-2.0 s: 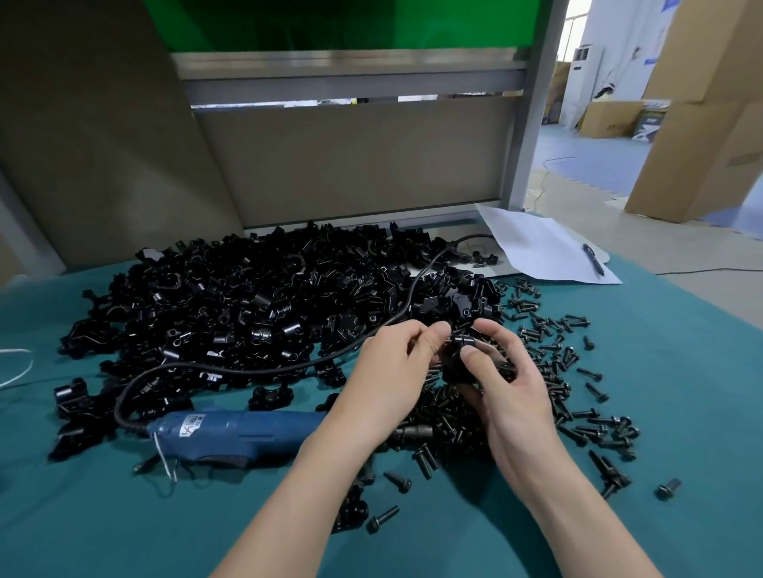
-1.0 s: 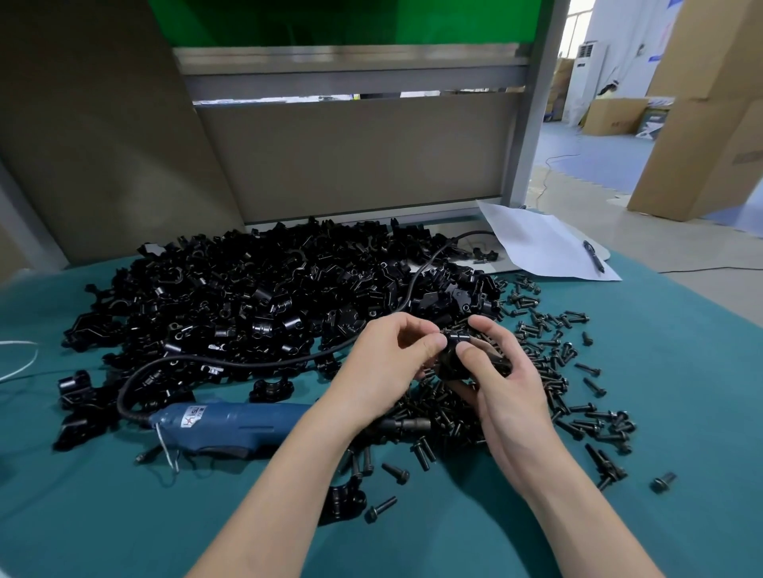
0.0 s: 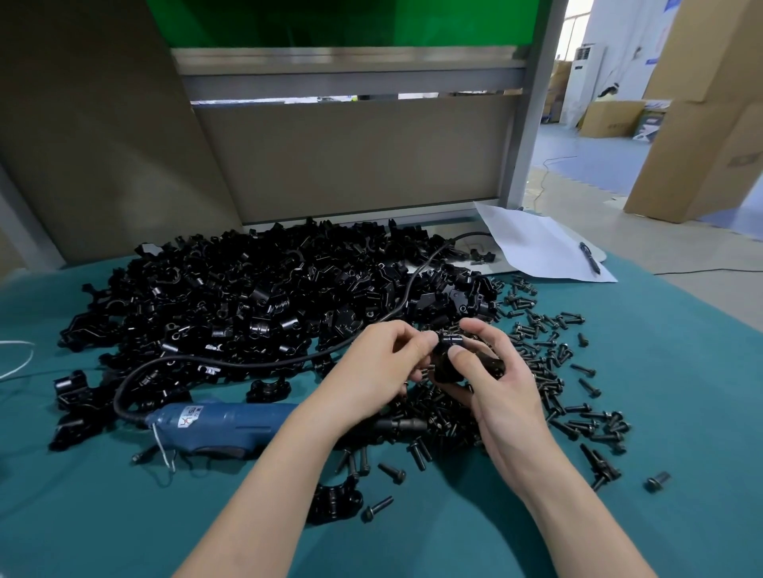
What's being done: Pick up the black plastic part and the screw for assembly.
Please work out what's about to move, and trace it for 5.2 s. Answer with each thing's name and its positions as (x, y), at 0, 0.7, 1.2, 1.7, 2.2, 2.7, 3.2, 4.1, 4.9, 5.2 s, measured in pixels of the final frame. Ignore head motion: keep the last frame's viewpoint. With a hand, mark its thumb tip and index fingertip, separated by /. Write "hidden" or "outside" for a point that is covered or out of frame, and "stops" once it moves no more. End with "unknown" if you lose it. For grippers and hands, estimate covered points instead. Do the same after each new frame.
black plastic clamp assembly: (460, 359) (478, 346) (508, 342) (482, 343) (473, 345) (474, 347) (473, 347) (469, 347) stops
left hand: (436, 332)/(434, 349) (415, 330)/(419, 319) (395, 357)/(400, 353) (409, 340)/(405, 342) (450, 351)/(457, 351) (467, 354)/(460, 353) (464, 355)/(461, 349) (462, 350)/(449, 356) (462, 350)/(449, 366) (457, 355)/(446, 341)
right hand: (450, 352)/(454, 325) (483, 335)/(485, 315) (522, 325)/(514, 315) (487, 335)/(491, 320) (473, 338)/(477, 318) (474, 340)/(480, 319) (475, 339)/(483, 321) (473, 341)/(480, 319) (470, 341)/(478, 320) (463, 340)/(476, 324)

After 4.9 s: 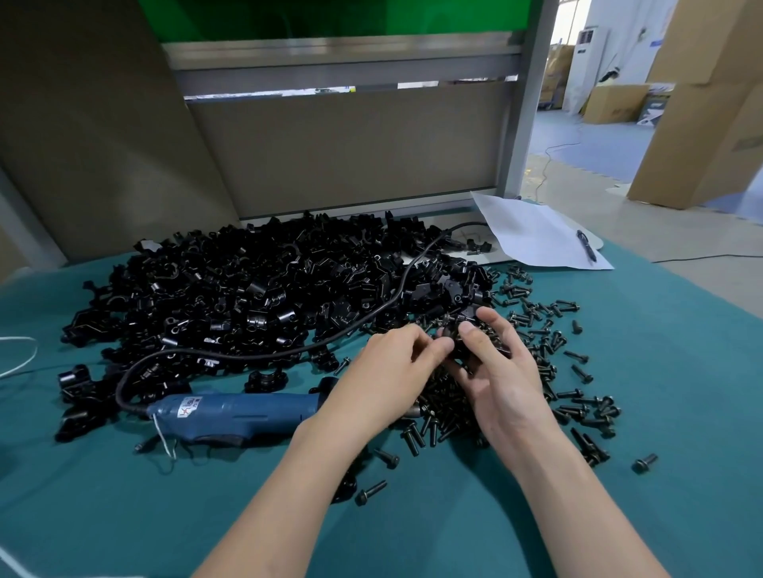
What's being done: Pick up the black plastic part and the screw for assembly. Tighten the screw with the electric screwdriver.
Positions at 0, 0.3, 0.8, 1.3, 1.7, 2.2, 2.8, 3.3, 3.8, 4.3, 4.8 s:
black plastic clamp assembly: (461, 336) (457, 339) (418, 372) (423, 369) (446, 348) (435, 357) (430, 357) (431, 357) (429, 359) (429, 359) (420, 360)
blue electric screwdriver: (268, 416) (268, 416) (279, 411) (292, 371) (283, 367) (280, 369) (283, 368) (283, 369) (284, 369) (284, 368) (274, 365)
left hand: (454, 338)/(441, 354) (448, 343)/(437, 330) (252, 387)/(242, 417) (300, 351)/(293, 353) (264, 327)/(258, 337) (263, 333)/(259, 343) (260, 329)/(261, 339) (264, 333)/(262, 340) (266, 333)/(264, 341) (271, 332)/(268, 340) (251, 329)/(256, 337)
right hand: (461, 329)/(470, 309) (454, 328)/(468, 312) (403, 362)/(410, 337) (414, 362)/(417, 336) (434, 342)/(438, 324) (424, 350)/(423, 330) (418, 354)/(419, 334) (421, 352)/(420, 336) (420, 353)/(417, 336) (417, 356)/(414, 340) (407, 363)/(406, 334)

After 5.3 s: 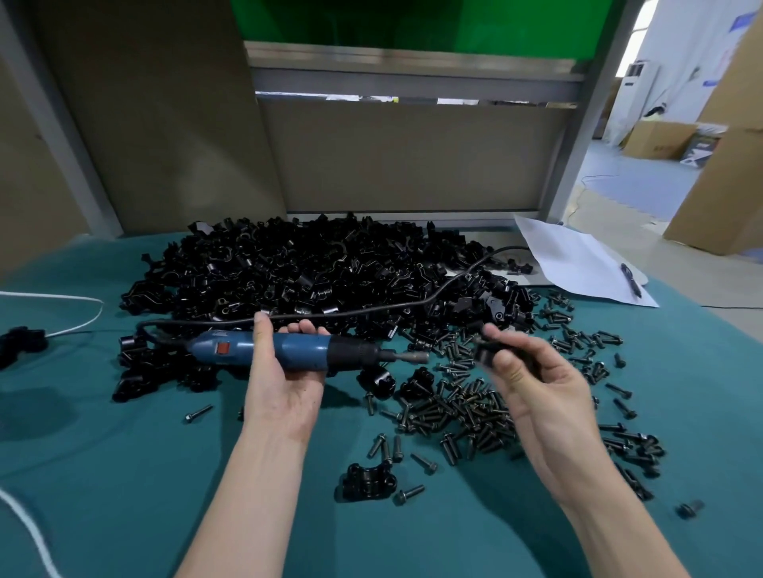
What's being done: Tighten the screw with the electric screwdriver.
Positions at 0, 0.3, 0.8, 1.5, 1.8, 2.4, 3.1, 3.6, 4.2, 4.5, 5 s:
black plastic clamp assembly: (503, 356) (485, 366) (463, 389) (462, 400) (461, 399) (459, 398) (456, 395) (477, 389) (569, 469) outside hidden
blue electric screwdriver: (303, 352) (306, 357) (307, 357) (309, 358) (309, 357) (311, 358) (308, 359) (302, 363) (293, 393) stops
left hand: (266, 308)/(288, 321) (282, 317)/(292, 328) (287, 316)/(291, 327) (294, 315)/(293, 324) (295, 317)/(291, 324) (299, 318)/(293, 323) (299, 321)/(293, 328) (255, 337)/(276, 328) (534, 463)/(527, 417) outside outside/(704, 544)
right hand: (498, 364)/(494, 342) (485, 362)/(481, 337) (428, 388)/(435, 364) (425, 401)/(432, 376) (425, 402)/(433, 375) (423, 405)/(432, 373) (422, 414)/(428, 381) (439, 389)/(455, 363) (574, 414)/(539, 429) outside outside

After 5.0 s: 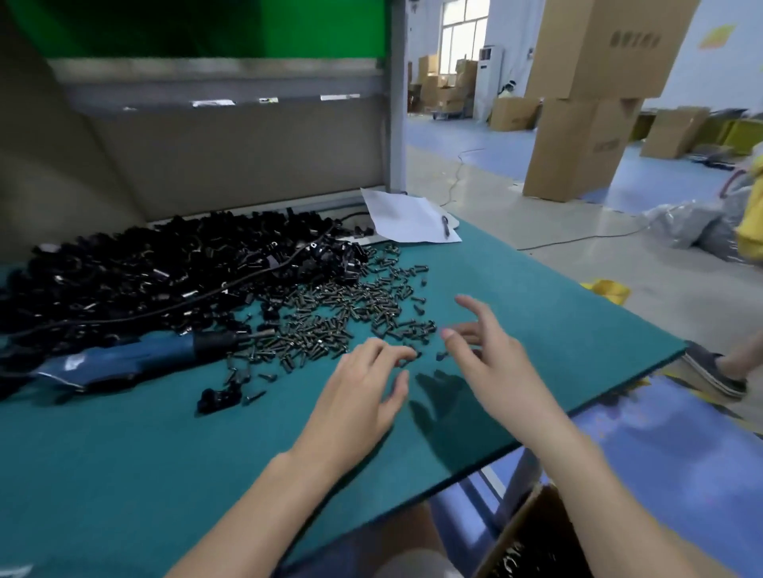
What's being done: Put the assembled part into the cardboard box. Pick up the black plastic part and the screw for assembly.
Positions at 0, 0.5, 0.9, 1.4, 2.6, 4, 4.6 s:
black plastic clamp half: hidden hidden hidden (309, 261) (305, 288) (309, 281) (309, 280)
left hand: (409, 375)/(413, 356) (285, 352)/(279, 321) (278, 332)/(285, 333) (275, 329)/(285, 330) (241, 258)/(234, 246) (189, 261)/(171, 240) (160, 245)/(172, 250)
right hand: (445, 331)/(449, 298) (292, 313)/(303, 290) (306, 281)/(316, 257) (310, 264)/(314, 258) (307, 270)/(293, 272) (310, 266)/(303, 265) (311, 265)/(302, 266)

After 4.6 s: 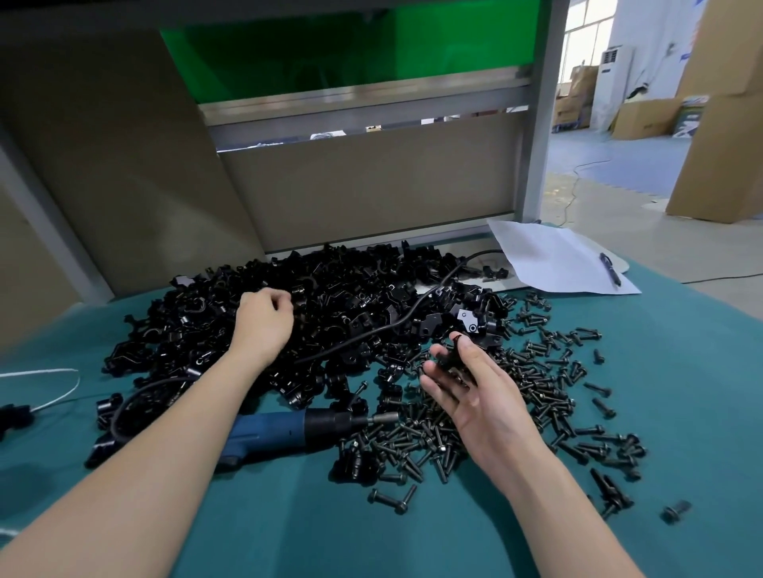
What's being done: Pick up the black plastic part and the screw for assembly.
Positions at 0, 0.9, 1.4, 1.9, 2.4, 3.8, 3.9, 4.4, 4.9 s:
black plastic clamp half: (453, 358) (378, 386) (379, 386) (375, 386) (382, 387) (362, 427) (360, 427) (356, 436) (351, 440)
black plastic clamp half: (281, 301) (351, 388) (361, 388) (359, 381) (368, 383) (338, 425) (336, 424) (332, 433) (327, 436)
left hand: (280, 294)/(291, 298) (352, 380)/(356, 354) (354, 395)/(367, 362) (365, 400)/(345, 358) (368, 396)/(356, 358) (315, 412)/(317, 404) (316, 413)/(316, 403) (311, 411)/(322, 432) (302, 406)/(313, 442)
right hand: (458, 339)/(441, 334) (380, 376)/(370, 358) (379, 365)/(363, 358) (374, 376)/(367, 358) (378, 374)/(364, 359) (339, 422)/(333, 401) (336, 423)/(331, 403) (332, 435)/(321, 416) (326, 440)/(317, 419)

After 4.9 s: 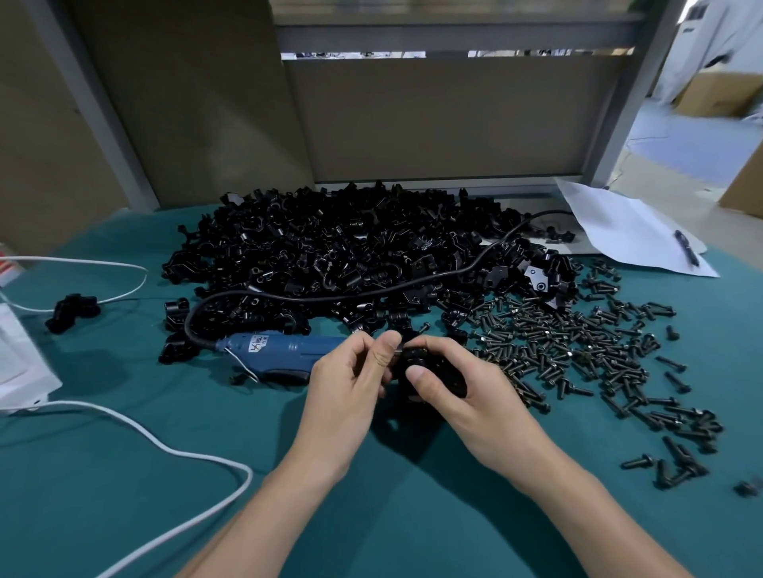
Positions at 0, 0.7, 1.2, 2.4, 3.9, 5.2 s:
black plastic clamp half: (410, 366) (416, 360) (415, 361) (423, 360) stops
left hand: (393, 332)/(393, 369) (398, 335)/(405, 360) (393, 332)/(402, 353) (410, 346)/(413, 343) (408, 344)/(407, 364) (414, 348)/(415, 347)
right hand: (410, 370)/(400, 349) (421, 359)/(410, 338) (424, 358)/(410, 341) (436, 348)/(415, 337) (423, 366)/(406, 348) (427, 362)/(410, 351)

